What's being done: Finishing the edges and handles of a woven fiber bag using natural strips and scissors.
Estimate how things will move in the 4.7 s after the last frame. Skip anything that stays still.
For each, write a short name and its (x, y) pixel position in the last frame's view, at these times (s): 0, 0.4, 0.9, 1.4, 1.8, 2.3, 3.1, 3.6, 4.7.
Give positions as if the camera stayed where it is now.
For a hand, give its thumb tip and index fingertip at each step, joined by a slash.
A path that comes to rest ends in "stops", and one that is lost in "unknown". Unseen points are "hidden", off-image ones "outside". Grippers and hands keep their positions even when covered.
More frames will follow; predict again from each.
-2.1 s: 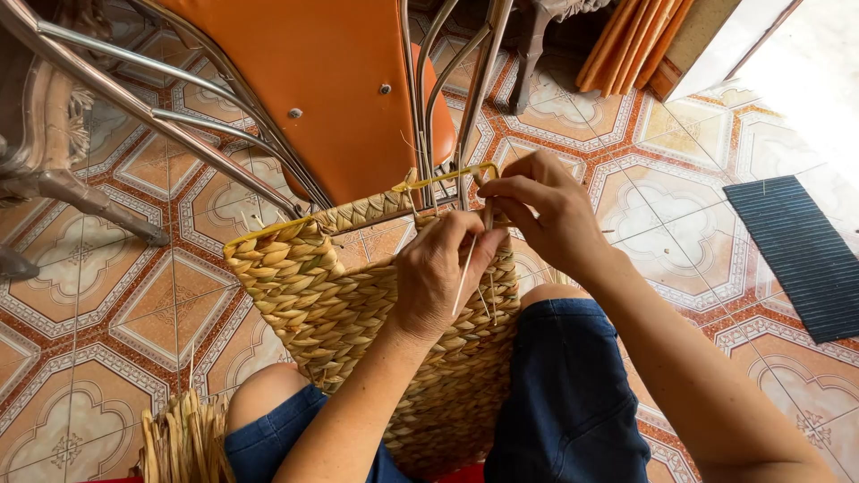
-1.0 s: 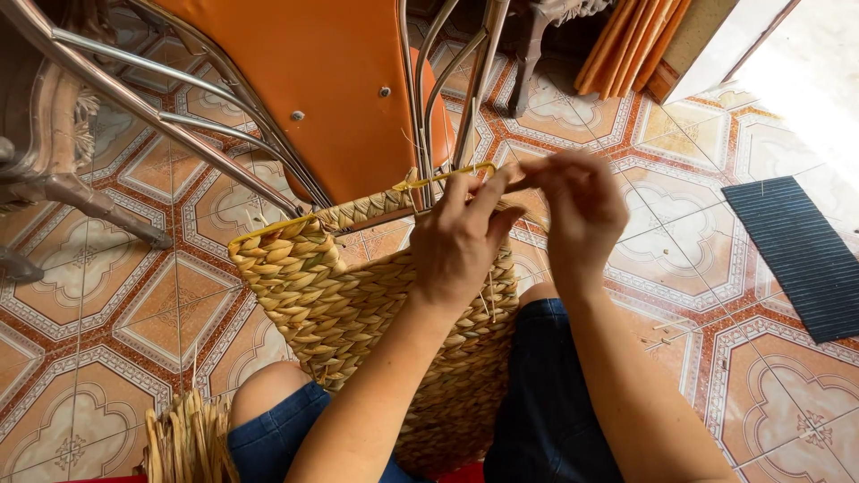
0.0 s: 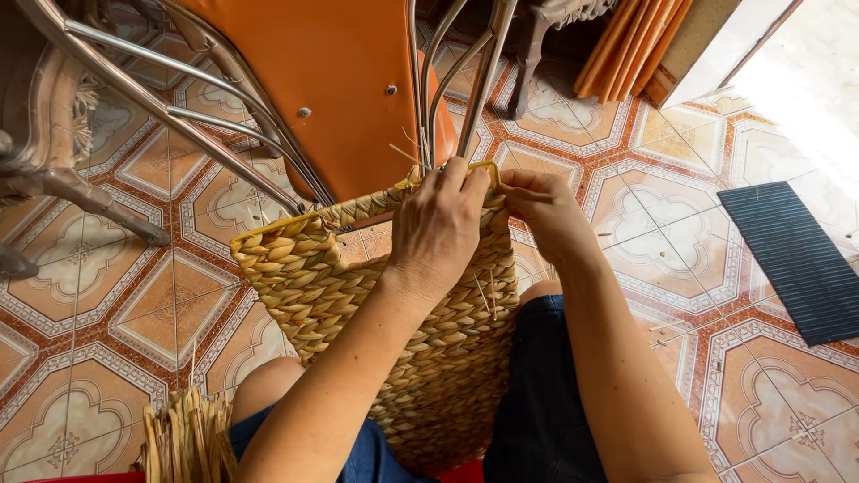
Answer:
short dried fiber strip: (502, 190) (551, 180) (546, 169) (463, 321) (455, 309) (451, 313) (452, 292) stops
left hand: (478, 188)/(477, 177) (481, 177)/(464, 183) (493, 196)/(481, 197) (466, 291)/(472, 307) (456, 225)/(461, 211) (475, 193)/(468, 186) (385, 238)/(382, 214) (201, 412)/(196, 415) (5, 409)/(16, 403)
right hand: (500, 188)/(488, 186) (507, 208)/(495, 197) (503, 201)/(498, 183) (515, 192)/(503, 175) (482, 189)/(479, 180) (493, 186)/(489, 175) (492, 189)/(490, 169) (505, 185)/(500, 168) (502, 182)/(498, 170)

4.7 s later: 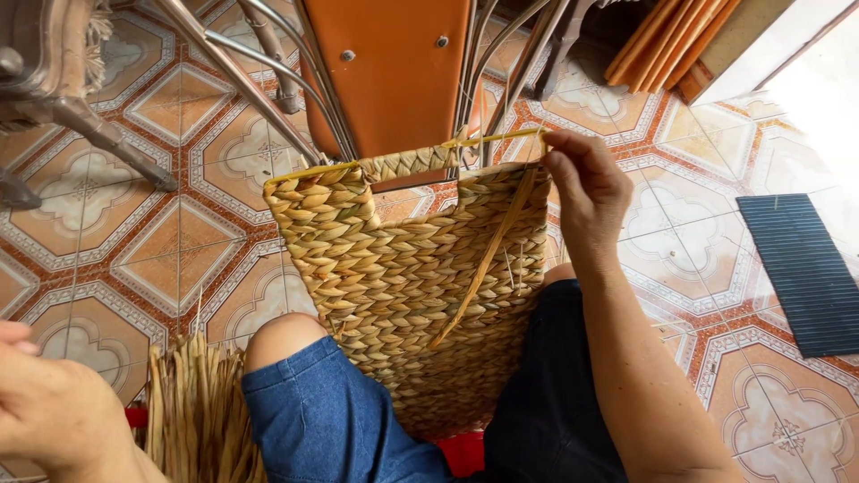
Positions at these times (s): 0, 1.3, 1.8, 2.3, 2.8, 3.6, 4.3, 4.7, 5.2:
short dried fiber strip: (486, 258) (510, 262) (465, 195) (419, 127) (572, 53) hidden hidden (447, 256) (454, 255)
long dried fiber strip: hidden (364, 248) (379, 252) (366, 269) (366, 269) (372, 274) (331, 124) (360, 124) (331, 210)
left hand: (36, 316)/(46, 312) (521, 163)/(511, 167) (491, 203)/(498, 168) (518, 176)/(500, 172) (515, 149)/(505, 147) (475, 188)/(476, 174) (515, 209)/(495, 190) (490, 163)/(483, 156) (447, 190)/(434, 186)
right hand: (550, 155)/(548, 142) (526, 183)/(531, 172) (552, 148)/(550, 142) (505, 157)/(503, 149) (525, 152)/(523, 146) (525, 154)/(527, 142) (494, 168)/(503, 158) (506, 161)/(504, 149) (487, 173)/(490, 168)

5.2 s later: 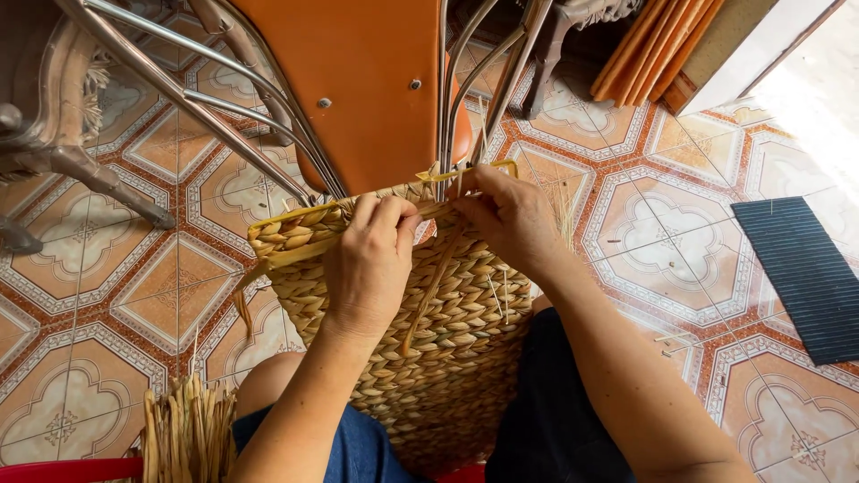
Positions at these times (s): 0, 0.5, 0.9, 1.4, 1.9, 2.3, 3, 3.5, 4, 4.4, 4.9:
short dried fiber strip: (432, 284) (405, 210) (383, 147) (404, 134) (456, 219) (463, 217) hidden hidden (385, 221) (376, 223) (380, 231)
long dried fiber strip: (302, 252) (287, 308) (359, 296) stops
left hand: (420, 220)/(406, 218) (434, 238)/(425, 234) (449, 245)/(422, 230) (431, 183)/(411, 148) (454, 211)/(449, 200) (453, 206)/(445, 198) (426, 229)/(414, 222) (427, 223)/(419, 221) (338, 225)/(349, 233) (322, 244)/(324, 234) (332, 249)/(334, 239)
right hand: (457, 202)/(461, 196) (462, 213)/(456, 198) (448, 194)/(449, 182) (455, 214)/(438, 195) (478, 179)/(468, 182) (455, 194)/(434, 188) (452, 204)/(445, 207) (454, 209)/(442, 212) (465, 211)/(482, 141) (452, 211)/(478, 134) (479, 191)/(499, 158)

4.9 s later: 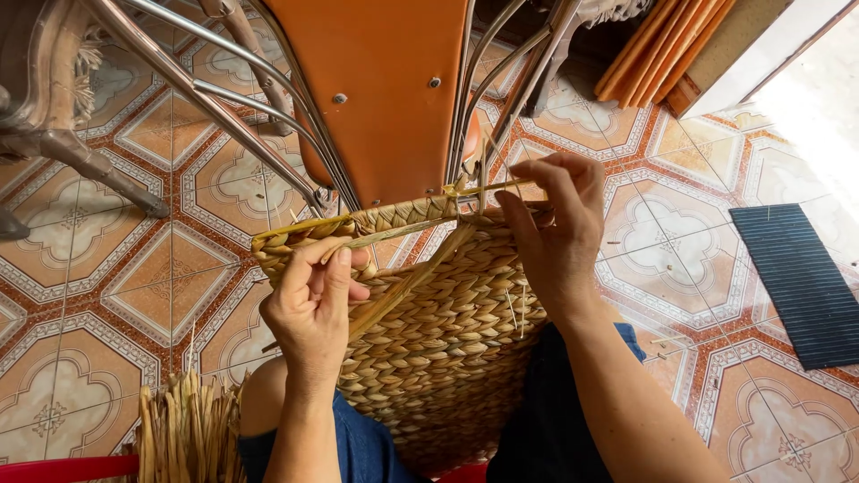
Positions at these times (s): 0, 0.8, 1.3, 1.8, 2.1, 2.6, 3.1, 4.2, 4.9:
short dried fiber strip: (392, 232) (390, 227) (386, 225) (401, 228) (498, 190) (501, 193) (461, 230) (490, 166) (494, 189)
long dried fiber strip: (378, 306) (378, 306) (378, 306) (378, 306) (378, 306) (378, 306) (378, 306) (323, 373) (316, 289)
left hand: (344, 252)/(346, 241) (349, 256)/(348, 242) (336, 249)/(331, 241) (365, 245)/(362, 241) (455, 217)/(430, 203) (436, 235)/(444, 224) (438, 232)/(439, 215) (473, 214)/(462, 186) (475, 206)/(469, 208)
right hand: (499, 195)/(522, 162) (457, 199)/(458, 206) (463, 198)/(464, 198) (456, 219)/(455, 200) (526, 179)/(519, 173) (536, 175)/(528, 172) (490, 260)/(485, 252) (481, 180)/(480, 173) (505, 185)/(490, 188)

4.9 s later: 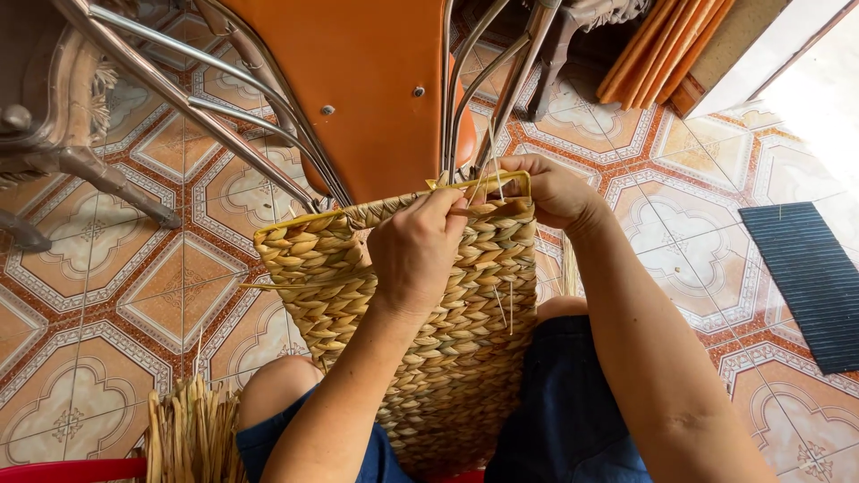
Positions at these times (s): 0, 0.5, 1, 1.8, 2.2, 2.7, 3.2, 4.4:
short dried fiber strip: (483, 185) (455, 199) hidden hidden hidden (508, 173) (493, 195) (515, 181)
long dried fiber strip: (309, 284) (395, 234) (421, 209) (532, 153) (520, 314) (528, 346) (539, 331) (539, 331)
left hand: (464, 202)/(458, 204) (425, 214)/(425, 213) (443, 217)/(437, 195) (447, 236)/(434, 207) (459, 196)/(456, 194) (463, 185)/(460, 185) (442, 173)/(431, 149) (235, 450)/(207, 454)
right hand: (495, 182)/(481, 185) (552, 174)/(556, 102) (435, 167)/(440, 162) (433, 246)/(420, 208) (575, 390)/(577, 387) (461, 223)/(462, 212) (526, 194)/(537, 189) (503, 239)/(494, 229)

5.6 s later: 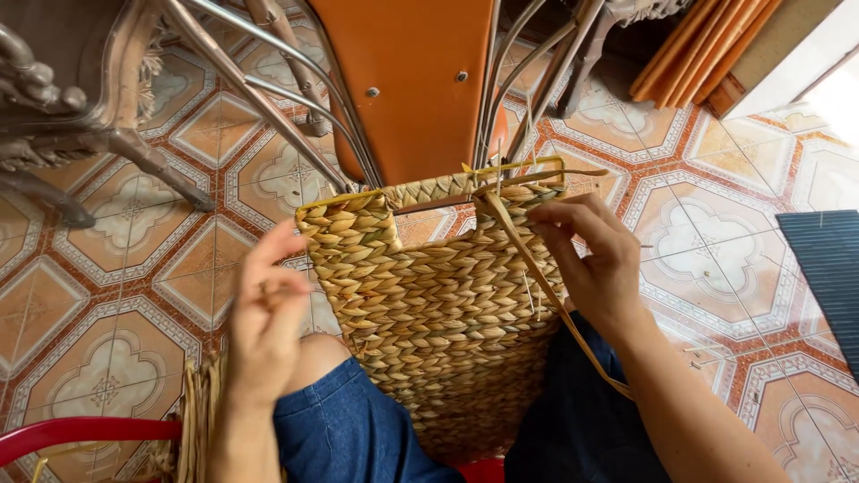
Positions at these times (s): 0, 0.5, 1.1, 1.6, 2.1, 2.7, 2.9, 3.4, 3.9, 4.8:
short dried fiber strip: (540, 176) (540, 176) (540, 176) (540, 176) (540, 176) (539, 184) (539, 186) (539, 192) (554, 205) hidden
long dried fiber strip: (561, 311) (561, 311) (614, 326) (593, 316) (587, 335) (635, 135) (639, 220) (556, 189) (580, 185) (672, 166)
dried fiber strip: hidden (582, 204) outside (505, 187) (556, 198) (554, 223) (554, 230) (551, 235) (551, 239) hidden
left hand: (301, 296)/(288, 229) (490, 266)/(497, 243) (512, 188)/(511, 170) (492, 214)/(489, 205) (500, 180)/(496, 169) (507, 194)/(504, 186) (507, 186)/(507, 184) (521, 196)/(526, 184) (493, 194)/(488, 182) (532, 189)/(524, 181)
right hand: (539, 225)/(533, 212) (685, 153)/(674, 153) (678, 177)/(675, 154) (511, 200)/(510, 181) (522, 260)/(532, 246) (535, 181)/(526, 165) (539, 159)/(536, 163) (567, 202)/(567, 176) (571, 203)/(584, 184) (548, 187)/(548, 163)

